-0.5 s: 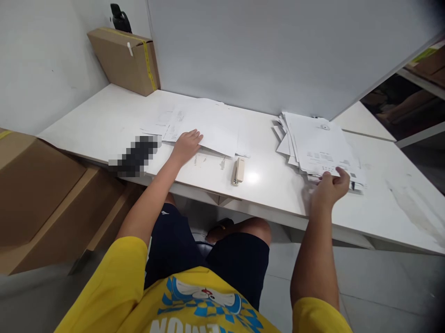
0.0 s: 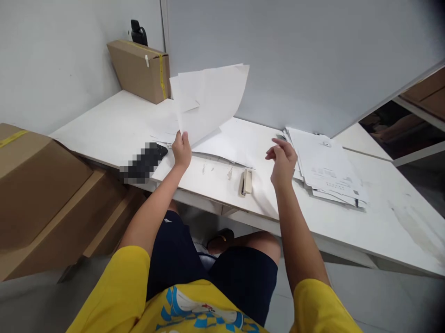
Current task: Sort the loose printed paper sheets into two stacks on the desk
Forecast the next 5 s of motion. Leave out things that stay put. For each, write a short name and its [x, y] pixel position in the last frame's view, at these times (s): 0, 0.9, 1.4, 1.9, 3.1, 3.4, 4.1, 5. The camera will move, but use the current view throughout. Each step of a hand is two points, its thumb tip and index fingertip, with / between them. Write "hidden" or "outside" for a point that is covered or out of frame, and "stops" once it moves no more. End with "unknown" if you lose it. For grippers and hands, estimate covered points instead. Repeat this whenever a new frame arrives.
white sheets with printed header block: [209, 100] [232, 134] [232, 137] [226, 129] [228, 130] [220, 122] [215, 140] [216, 139]
left hand: [186, 132]/[188, 138] [212, 148]/[207, 149] [216, 158]/[216, 144] [214, 155]/[213, 145] [223, 169]/[223, 154] [189, 141]/[172, 127] [166, 136]/[157, 131] [160, 136]/[164, 137]
right hand: [273, 147]/[269, 141] [252, 129]/[239, 131] [230, 138]/[238, 127] [226, 141]/[228, 133] [244, 139]/[242, 137] [246, 139]/[243, 139] [245, 142]/[243, 146] [251, 150]/[249, 158]

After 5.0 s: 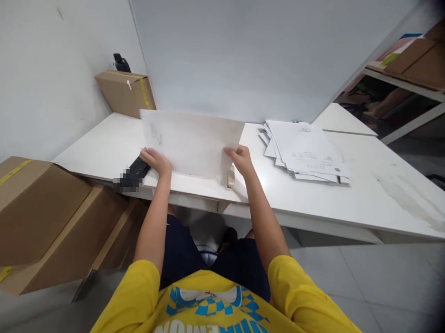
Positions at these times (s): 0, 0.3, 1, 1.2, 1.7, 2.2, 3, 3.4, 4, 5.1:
white sheets with printed header block: [193, 144] [231, 145] [271, 232] [274, 232] [284, 230] [285, 228] [341, 253] [347, 148] [308, 151] [308, 151]
mostly blank white sheets with printed header: hidden hidden [200, 137] [200, 137] [200, 137] [200, 137] [200, 137] [200, 137] [200, 137] [209, 105]
left hand: [147, 149]/[151, 149] [167, 148]/[167, 158] [219, 218]/[211, 226] [222, 220]/[216, 227] [224, 200]/[231, 189] [221, 191]/[238, 183] [222, 192]/[239, 182] [221, 194]/[237, 183] [212, 170]/[221, 156] [178, 140]/[182, 146]
right hand: [225, 149]/[227, 156] [283, 148]/[280, 152] [304, 228]/[301, 226] [310, 229]/[306, 226] [322, 230]/[320, 228] [325, 231]/[323, 228] [394, 267]/[405, 279] [363, 198]/[353, 190] [330, 177]/[354, 172] [226, 152]/[226, 141]

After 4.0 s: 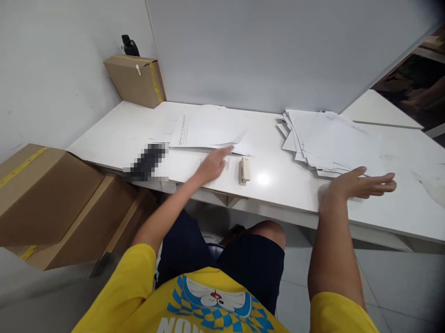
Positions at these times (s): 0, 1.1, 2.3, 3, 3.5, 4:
mostly blank white sheets with printed header: [207, 127] [225, 88] [224, 205] [236, 204] [222, 208] [228, 210]
left hand: [222, 161]/[233, 147] [188, 128]/[192, 135] [189, 212]/[188, 204] [177, 201]/[171, 191] [173, 205]/[177, 201] [180, 215]/[180, 206]
right hand: [357, 173]/[388, 168] [239, 142]/[239, 130] [256, 219]/[256, 215] [272, 223]/[275, 219] [259, 213]/[264, 203] [265, 220]/[269, 211]

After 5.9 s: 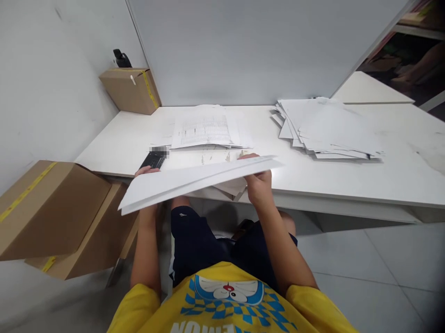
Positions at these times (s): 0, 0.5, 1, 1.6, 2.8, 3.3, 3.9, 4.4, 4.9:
mostly blank white sheets with printed header: [200, 180] [198, 148] [196, 158] [259, 217] [284, 203] [294, 204] [304, 208] [301, 203] [306, 202]
left hand: [152, 175]/[149, 169] [160, 159]/[155, 155] [158, 170]/[154, 169] [210, 215]/[210, 210] [246, 187]/[242, 185] [249, 187]/[245, 190] [256, 189]/[253, 192] [256, 185]/[252, 188] [243, 171]/[244, 166]
right hand: [240, 164]/[238, 162] [232, 161]/[233, 151] [236, 175]/[233, 166] [310, 223]/[303, 216] [353, 207]/[338, 196] [372, 209]/[353, 202] [428, 249]/[379, 221] [315, 231]/[305, 215] [306, 228]/[308, 214]

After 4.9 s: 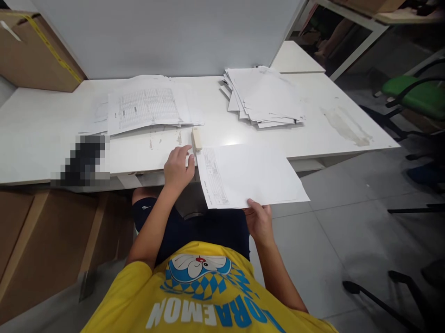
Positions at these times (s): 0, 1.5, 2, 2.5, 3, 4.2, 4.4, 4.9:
mostly blank white sheets with printed header: [248, 175] [249, 172] [296, 75] [258, 98] [262, 96] [265, 97] [264, 98] [265, 90]
white sheets with printed table: [144, 106] [144, 106] [144, 106] [144, 106] [144, 106] [146, 110] [148, 109] [157, 102]
left hand: [191, 155]/[193, 150] [192, 156]/[205, 144] [191, 157]/[202, 145] [191, 157]/[200, 143] [192, 153]/[198, 144] [151, 131]/[155, 129] [148, 125]/[152, 123] [144, 119]/[143, 132]
right hand: [248, 198]/[251, 184] [254, 191]/[259, 186] [274, 101]/[276, 99] [270, 101]/[273, 95] [268, 95]/[279, 81] [253, 109]/[255, 102] [254, 108]/[255, 101] [200, 96]/[192, 109]

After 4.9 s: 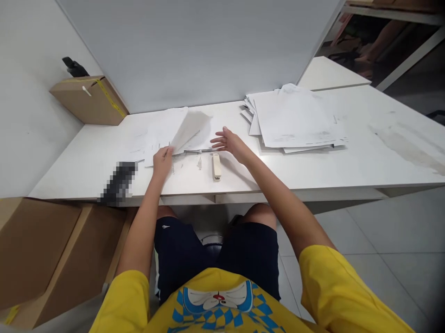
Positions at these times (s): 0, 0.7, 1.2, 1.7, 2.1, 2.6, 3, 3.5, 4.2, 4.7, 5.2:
white sheets with printed table: [182, 132] [184, 130] [180, 134] [174, 136] [170, 138] [192, 154] [214, 162] [233, 164] [228, 164] [224, 174] [241, 178]
left hand: [171, 146]/[169, 157] [189, 157]/[187, 145] [185, 155]/[183, 145] [183, 155]/[180, 146] [169, 156]/[174, 146] [186, 172]/[192, 163] [196, 191]/[191, 169] [185, 179]/[165, 157] [172, 176]/[151, 159] [172, 185]/[146, 169] [175, 179]/[150, 153]
right hand: [222, 125]/[214, 135] [204, 129]/[209, 134] [219, 115]/[224, 132] [215, 123]/[222, 133] [218, 129]/[223, 136] [239, 129]/[226, 136] [245, 168]/[245, 161] [258, 180]/[260, 176] [266, 181]/[270, 165] [270, 188]/[271, 183] [283, 184]/[287, 183]

